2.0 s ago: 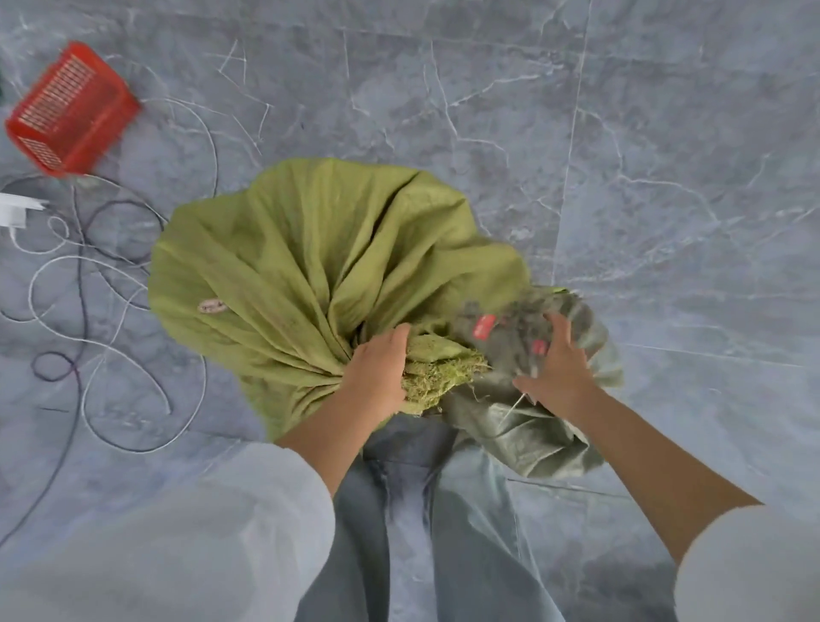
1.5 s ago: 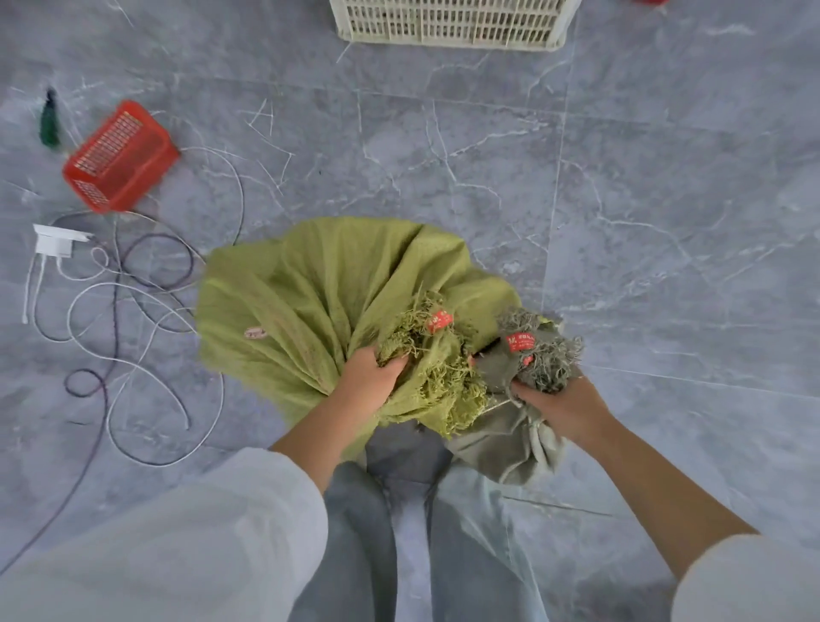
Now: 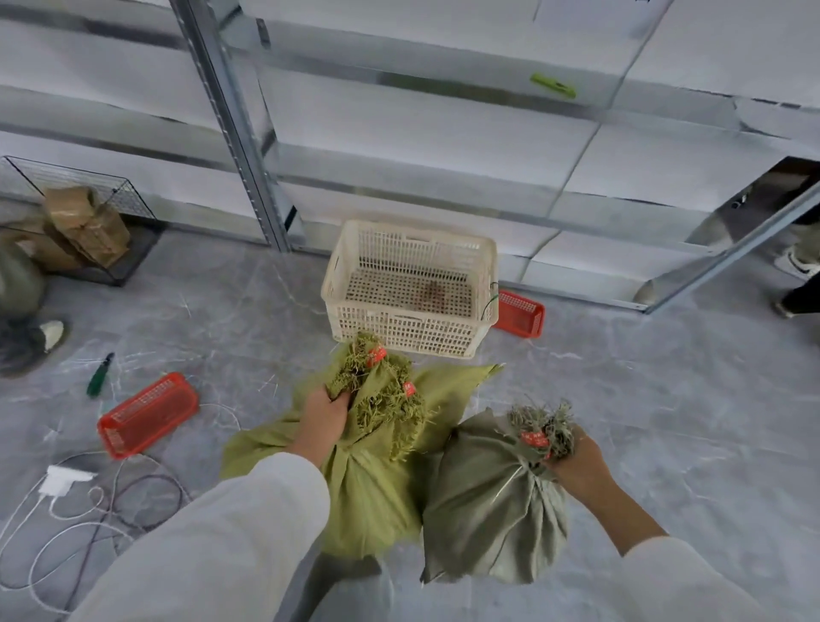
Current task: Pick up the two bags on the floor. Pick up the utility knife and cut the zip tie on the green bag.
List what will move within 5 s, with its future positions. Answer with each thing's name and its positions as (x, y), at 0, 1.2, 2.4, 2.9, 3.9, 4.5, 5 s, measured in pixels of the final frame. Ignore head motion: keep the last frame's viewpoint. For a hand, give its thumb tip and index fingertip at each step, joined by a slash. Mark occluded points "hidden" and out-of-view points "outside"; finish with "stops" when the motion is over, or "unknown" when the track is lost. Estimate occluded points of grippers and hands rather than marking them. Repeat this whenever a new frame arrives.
green woven bag: (365, 462) (345, 401) (388, 389) stops
gray woven bag: (497, 500) (447, 360) (470, 348) stops
green utility knife: (553, 86) (553, 86) (553, 86) (553, 86) (540, 77) (451, 127) (422, 197)
red printed tag: (378, 355) (414, 313) hidden hidden hidden hidden hidden
left hand: (346, 388)/(351, 392) (394, 323)/(392, 320) (481, 69)/(480, 34) (556, 41)/(550, 7) (517, 82)/(514, 54) (407, 146)/(407, 119) (369, 208)/(364, 185)
right hand: (543, 458)/(550, 438) (443, 348)/(445, 342) (507, 88)/(521, 61) (580, 63)/(588, 47) (551, 89)/(547, 89) (439, 128)/(430, 140) (422, 218)/(414, 224)

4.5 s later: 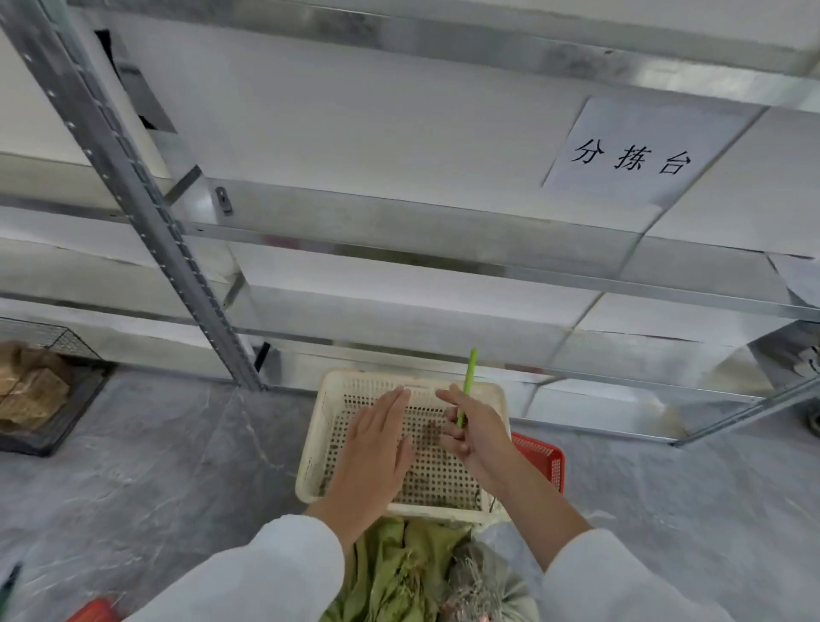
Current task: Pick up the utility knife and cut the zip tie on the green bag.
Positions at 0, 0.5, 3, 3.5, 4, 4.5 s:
green woven bag: (391, 571) (391, 571) (323, 560) stops
green utility knife: (466, 387) (432, 509) outside stops
left hand: (407, 432)/(405, 387) (353, 530)/(345, 486) (334, 599)/(347, 580) unknown
right hand: (450, 392)/(438, 403) (434, 546)/(424, 567) outside unknown

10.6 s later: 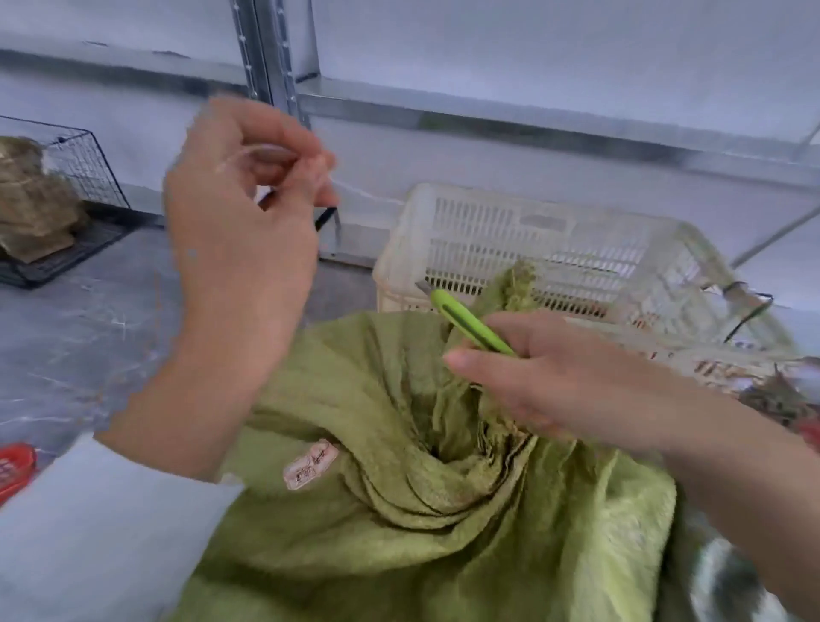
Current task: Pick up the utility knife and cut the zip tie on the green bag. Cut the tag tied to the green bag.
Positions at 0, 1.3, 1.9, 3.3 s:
green woven bag: (429, 481) (429, 481) (429, 481) (381, 461)
green utility knife: hidden (107, 517) (76, 392) (667, 350)

